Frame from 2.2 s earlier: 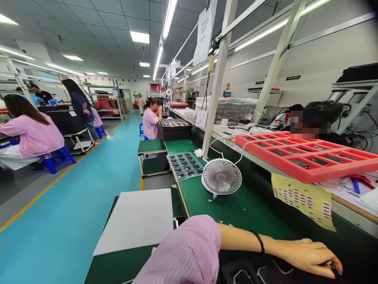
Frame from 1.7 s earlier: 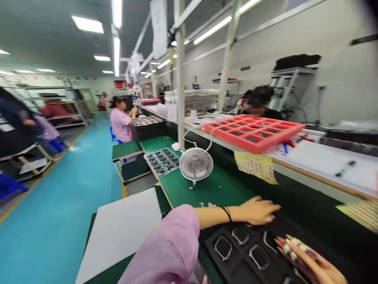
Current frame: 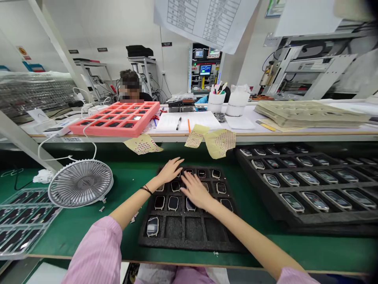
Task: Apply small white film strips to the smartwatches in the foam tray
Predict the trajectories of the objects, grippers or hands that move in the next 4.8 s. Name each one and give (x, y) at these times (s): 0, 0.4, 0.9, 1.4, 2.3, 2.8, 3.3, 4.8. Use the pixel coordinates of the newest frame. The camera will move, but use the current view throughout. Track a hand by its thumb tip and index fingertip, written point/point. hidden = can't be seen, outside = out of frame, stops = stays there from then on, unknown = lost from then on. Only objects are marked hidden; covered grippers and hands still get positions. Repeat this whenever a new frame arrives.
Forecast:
stack of silver smartwatches: hidden (217, 172) (220, 176) (223, 182) (208, 183) (195, 179) (197, 179) (168, 196)
left hand: (183, 168)/(186, 161) (216, 176)/(223, 171) (218, 182)/(224, 176) (220, 186)/(228, 186) (204, 185)/(209, 185) (191, 181)/(197, 181) (192, 181)/(195, 181) (145, 206)/(145, 200)
right hand: (179, 188)/(179, 177) (170, 211)/(166, 198) (171, 210)/(168, 197) (171, 207)/(168, 194) (171, 207)/(169, 195) (168, 211)/(174, 207) (206, 171)/(199, 178) (162, 192)/(163, 188)

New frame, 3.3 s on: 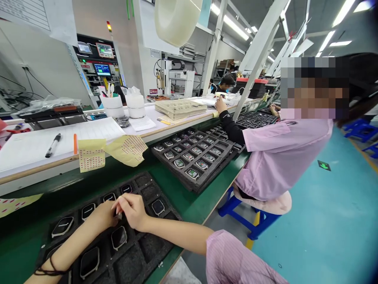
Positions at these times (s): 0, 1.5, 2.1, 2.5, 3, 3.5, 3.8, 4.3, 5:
stack of silver smartwatches: (117, 210) (68, 277) outside outside outside outside outside outside outside
left hand: (116, 214)/(121, 211) outside outside outside outside outside outside outside outside
right hand: (120, 197)/(114, 210) outside/(57, 270) (47, 274)/(36, 279) outside/(54, 256) outside/(57, 274) outside outside outside outside

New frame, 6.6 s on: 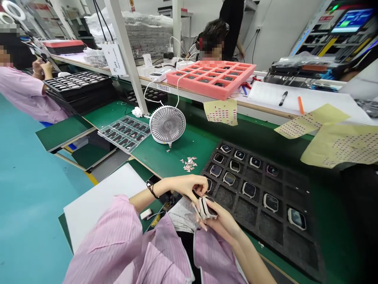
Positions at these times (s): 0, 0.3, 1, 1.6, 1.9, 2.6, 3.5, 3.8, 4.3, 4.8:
stack of silver smartwatches: (206, 207) (216, 198) (223, 191) (222, 200) (216, 202) (218, 191) (232, 184) (240, 183) (259, 180) (254, 162)
left hand: (204, 207)/(201, 197) (184, 160)/(182, 158) (219, 189)/(220, 192) (220, 196)/(218, 194) (215, 205)/(206, 194) (193, 160)/(196, 161) (235, 179)/(230, 179) (236, 187)/(241, 177) (254, 180)/(280, 167) (252, 169)/(265, 155)
right hand: (204, 199)/(197, 202) (219, 188)/(209, 179) (223, 179)/(212, 178) (223, 185)/(214, 192) (215, 192)/(207, 188) (223, 183)/(217, 170) (233, 177)/(238, 166) (241, 177)/(246, 167) (253, 170)/(268, 153) (259, 161)/(260, 151)

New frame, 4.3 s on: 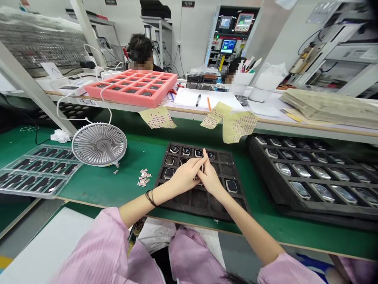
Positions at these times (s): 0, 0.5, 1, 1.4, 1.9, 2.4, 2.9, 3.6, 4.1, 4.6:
stack of silver smartwatches: (200, 174) (195, 159) (197, 167) (205, 159) (203, 162) (204, 162) (203, 162) (206, 158) (217, 154) (218, 157)
left hand: (197, 175)/(208, 158) (196, 164)/(200, 150) (198, 174)/(203, 160) (195, 157)/(190, 149) (189, 154)/(192, 149) (189, 154)/(191, 150) (189, 155)/(191, 151) (191, 153)/(192, 149) (194, 157)/(198, 152) (207, 166)/(209, 154)
right hand: (193, 167)/(200, 148) (197, 157)/(197, 147) (193, 168)/(191, 165) (202, 157)/(200, 157) (199, 159)/(198, 158) (199, 160)/(198, 158) (199, 160)/(198, 158) (202, 158)/(201, 156) (212, 151)/(211, 149) (215, 156)/(215, 154)

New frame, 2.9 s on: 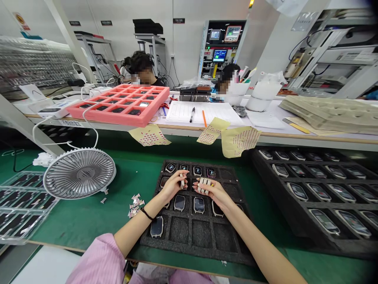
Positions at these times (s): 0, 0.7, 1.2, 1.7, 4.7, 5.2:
stack of silver smartwatches: (203, 186) (206, 182) (218, 176) (220, 179) hidden hidden
stack of silver smartwatches: hidden hidden hidden hidden (167, 188) (164, 198)
left hand: (186, 178)/(188, 173) (188, 176)/(189, 170) (193, 180)/(196, 172) (208, 189)/(209, 174) (167, 197)/(174, 188) (161, 204)/(173, 194)
right hand: (198, 184)/(197, 180) (201, 183)/(200, 178) (212, 173)/(211, 169) (216, 178)/(216, 174) unknown

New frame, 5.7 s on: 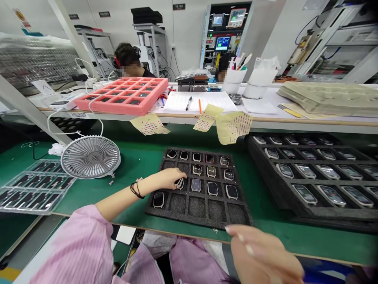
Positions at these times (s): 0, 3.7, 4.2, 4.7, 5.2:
stack of silver smartwatches: (179, 182) hidden hidden (188, 173) (175, 173)
left hand: (174, 185)/(186, 179) (168, 168)/(175, 162) (170, 170)/(177, 164) (171, 173)/(179, 163) (177, 180)/(179, 165)

